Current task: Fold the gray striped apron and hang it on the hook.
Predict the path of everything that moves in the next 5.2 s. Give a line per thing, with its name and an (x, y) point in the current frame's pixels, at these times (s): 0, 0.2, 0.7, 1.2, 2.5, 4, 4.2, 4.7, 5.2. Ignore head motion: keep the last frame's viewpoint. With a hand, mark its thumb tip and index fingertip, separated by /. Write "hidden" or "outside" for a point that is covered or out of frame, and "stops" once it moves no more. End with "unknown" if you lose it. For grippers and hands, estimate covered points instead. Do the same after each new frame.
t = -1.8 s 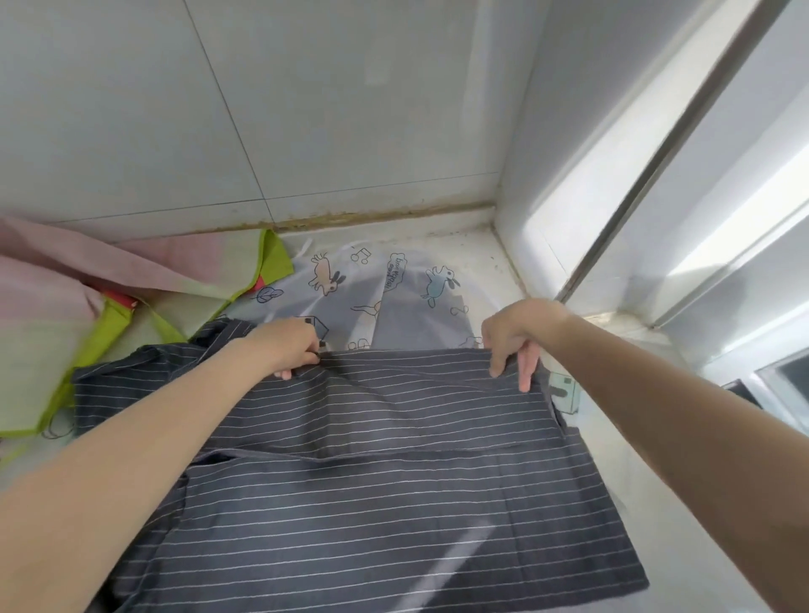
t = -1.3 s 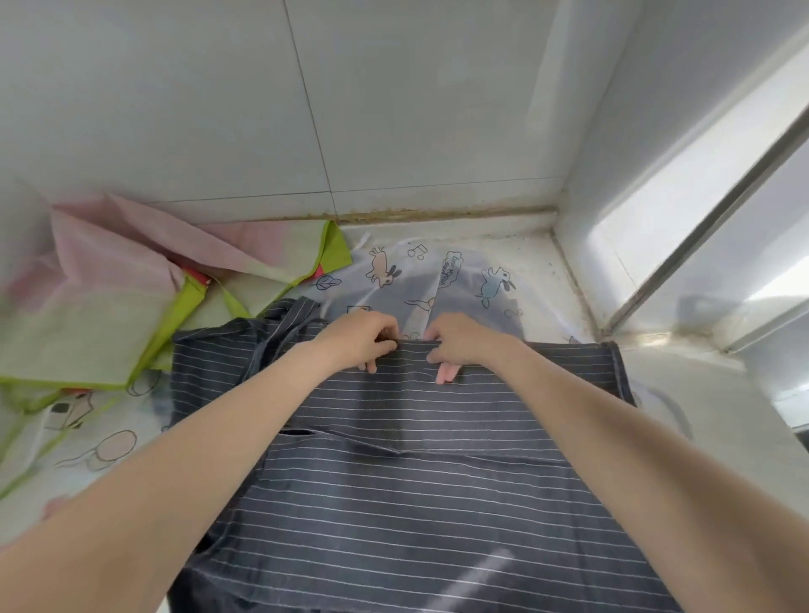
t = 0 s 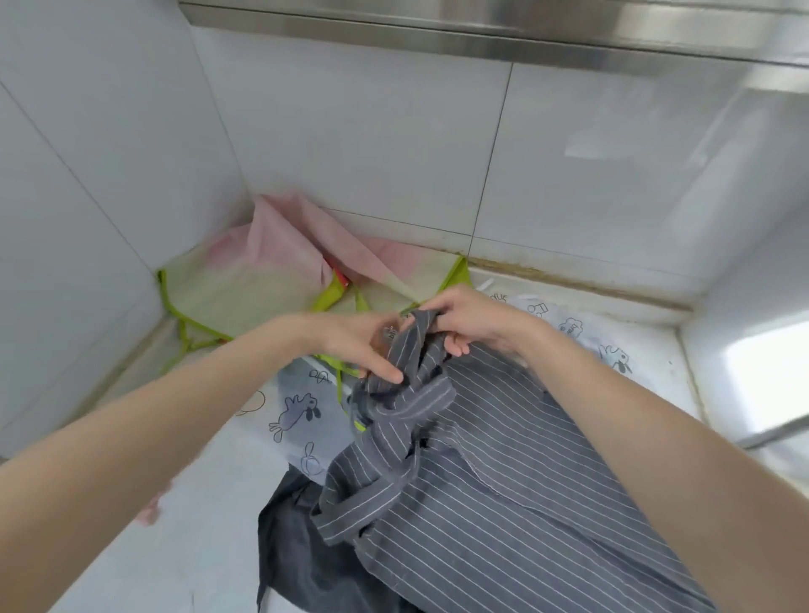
gray striped apron: (480, 487) (504, 489) (439, 444) (465, 428) (438, 491) (441, 438) (440, 431) (466, 376) (460, 452)
left hand: (409, 382)/(416, 347) (374, 428)/(362, 420) (301, 280)/(307, 237) (313, 444)/(339, 411) (334, 523)/(368, 499) (424, 393)/(420, 379) (427, 372)/(421, 374) (422, 304)/(405, 312) (412, 474)/(424, 455)
right hand: (419, 333)/(402, 329) (458, 305)/(438, 298) (394, 310)/(400, 260) (415, 489)/(431, 432) (380, 563)/(379, 503) (550, 434)/(574, 435) (541, 408)/(548, 411) (572, 367)/(578, 353) (646, 522)/(638, 522)

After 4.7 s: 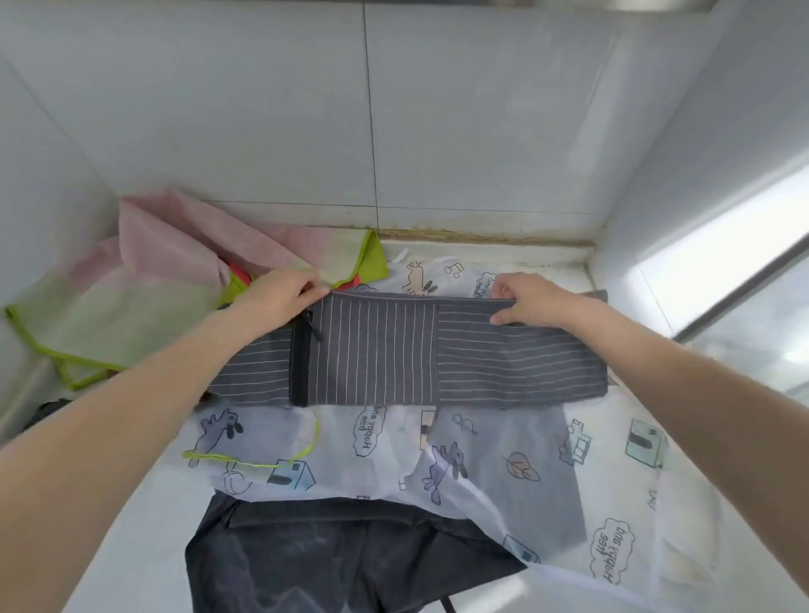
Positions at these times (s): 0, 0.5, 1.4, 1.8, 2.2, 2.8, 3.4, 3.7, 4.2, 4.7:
gray striped apron: (386, 350) (388, 429) (391, 477) (393, 469) (376, 476) (314, 449) (273, 445) (307, 460) (301, 464) (367, 437)
left hand: (326, 285)/(308, 297) (341, 464)/(352, 441) (248, 418)/(249, 387) (109, 428)/(84, 460) (169, 378)/(168, 385) (112, 391)/(124, 392) outside (19, 436)/(21, 416) (167, 430)/(144, 444) (97, 456)/(105, 458)
right hand: (487, 319)/(492, 304) (569, 452)/(563, 454) (329, 425)/(324, 405) (356, 426)/(359, 411) (258, 446)/(272, 401) (144, 386)/(171, 377) (155, 328)/(155, 323) (145, 450)/(181, 410) (144, 424)/(160, 411) (148, 488)/(130, 451)

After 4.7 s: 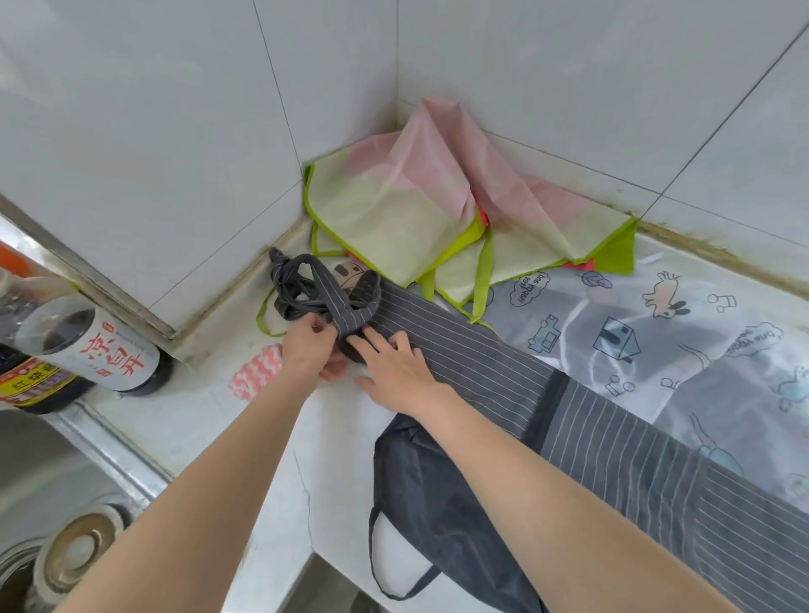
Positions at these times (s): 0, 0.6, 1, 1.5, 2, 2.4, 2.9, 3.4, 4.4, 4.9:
gray striped apron: (569, 436) (561, 398) (545, 392) (585, 453) (605, 467) (628, 482) (635, 496) (647, 503) (637, 495) (628, 499)
left hand: (327, 326)/(330, 330) (342, 306)/(339, 290) (369, 341)/(369, 322) (537, 466)/(557, 423) outside/(738, 567) outside outside outside outside outside/(729, 604)
right hand: (356, 373)/(349, 334) (365, 348)/(380, 289) (377, 327)/(390, 282) (598, 507)/(629, 437) (780, 570)/(765, 509) outside outside outside (802, 514)/outside (789, 533)/outside

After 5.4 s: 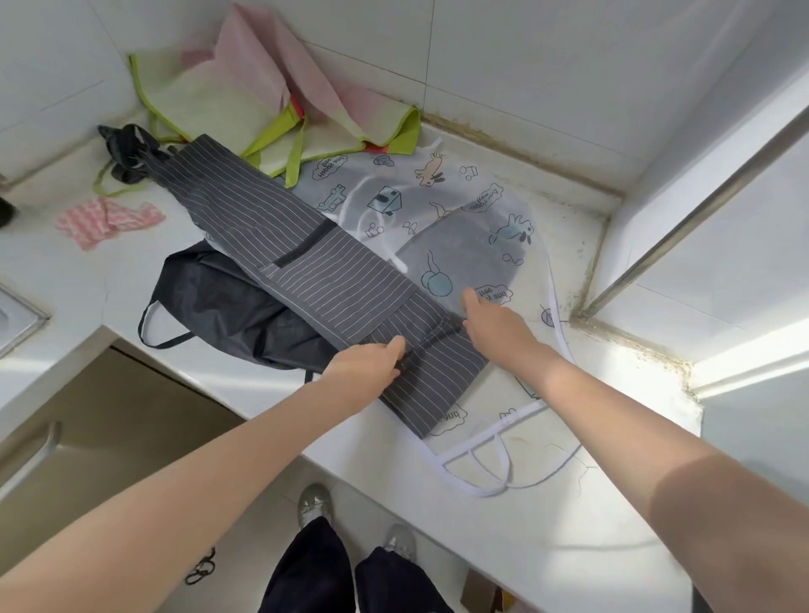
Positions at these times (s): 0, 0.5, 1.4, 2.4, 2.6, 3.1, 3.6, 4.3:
gray striped apron: (322, 272) (318, 269) (290, 254) (276, 239) (271, 243) (273, 240) (253, 216) (240, 218)
left hand: (401, 365)/(401, 350) (369, 390)/(385, 373) (350, 310)/(336, 313) (330, 328)/(327, 327) (314, 324)/(313, 331) (290, 321)/(317, 282) (290, 300)/(286, 300) (252, 267)/(277, 237)
right hand: (477, 323)/(467, 309) (473, 337)/(441, 330) (396, 300)/(409, 282) (381, 275)/(383, 269) (362, 258)/(379, 270) (421, 287)/(372, 259) (364, 260)/(347, 251) (337, 239)/(313, 204)

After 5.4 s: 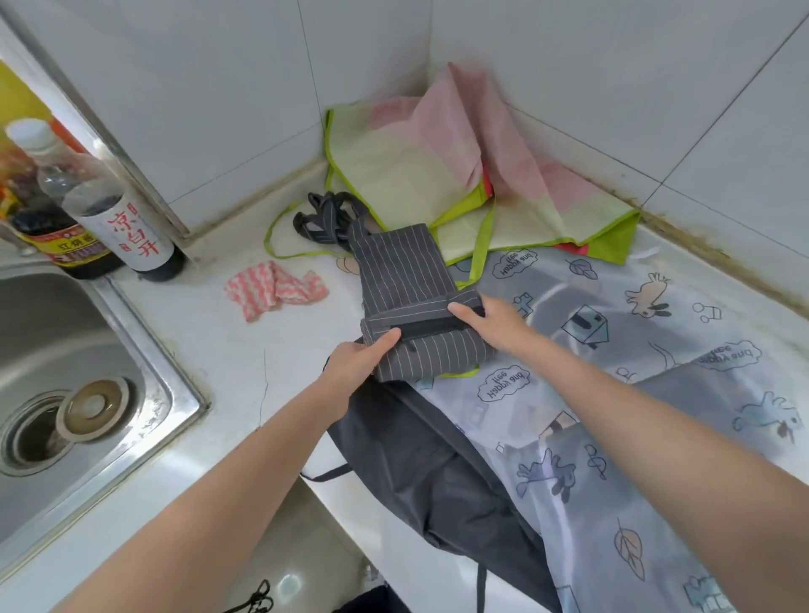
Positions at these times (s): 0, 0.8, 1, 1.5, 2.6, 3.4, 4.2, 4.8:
gray striped apron: (407, 301) (409, 310) (408, 307) (405, 293) (392, 269) (440, 286) (600, 128) (583, 144)
left hand: (402, 332)/(395, 354) (416, 401)/(419, 328) (401, 393)/(416, 326) (376, 302)/(386, 303) (366, 233)/(411, 214) (408, 161)/(406, 148) (511, 153)/(514, 197) (547, 92)/(548, 109)
right hand: (447, 304)/(458, 313) (447, 364)/(440, 313) (443, 395)/(446, 323) (436, 313)/(456, 304) (422, 296)/(415, 268) (469, 298)/(452, 287) (591, 152)/(589, 145) (590, 146)/(575, 159)

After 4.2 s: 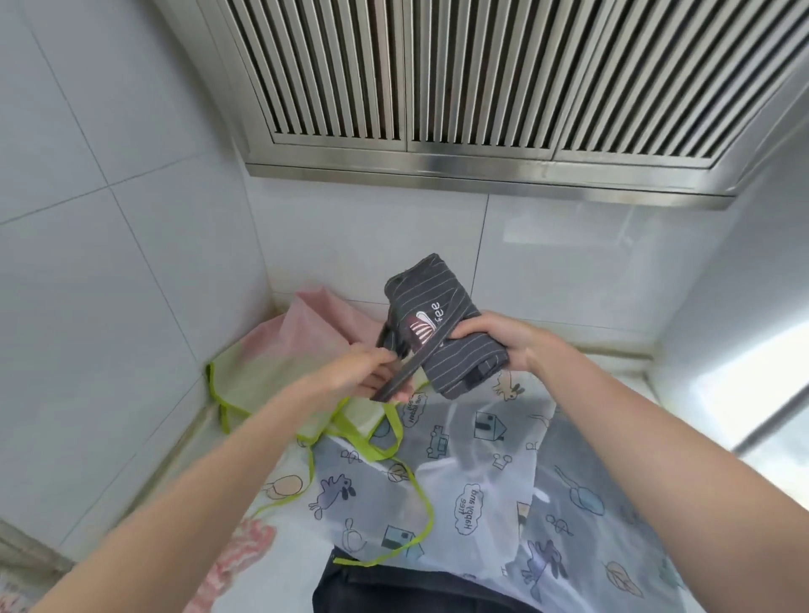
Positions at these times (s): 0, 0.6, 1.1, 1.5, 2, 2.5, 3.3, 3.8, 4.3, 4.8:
gray striped apron: (440, 326) (448, 352) (411, 262) (381, 273) (381, 278) (422, 326) (440, 236) (406, 242) (421, 223) (377, 228)
left hand: (398, 356)/(414, 381) (425, 344)/(418, 339) (387, 256)/(401, 271) (354, 274)/(360, 280) (355, 288)/(354, 276) (393, 311)/(403, 294) (408, 226)/(412, 220) (373, 234)/(375, 230) (391, 204)/(399, 198) (341, 228)/(338, 231)
right hand: (442, 339)/(438, 335) (455, 356)/(442, 353) (422, 266)/(424, 274) (491, 244)/(486, 252) (482, 243)/(485, 265) (539, 242)/(539, 232) (454, 289)/(441, 294) (486, 306)/(480, 306) (423, 303)/(423, 280) (514, 200)/(524, 225)

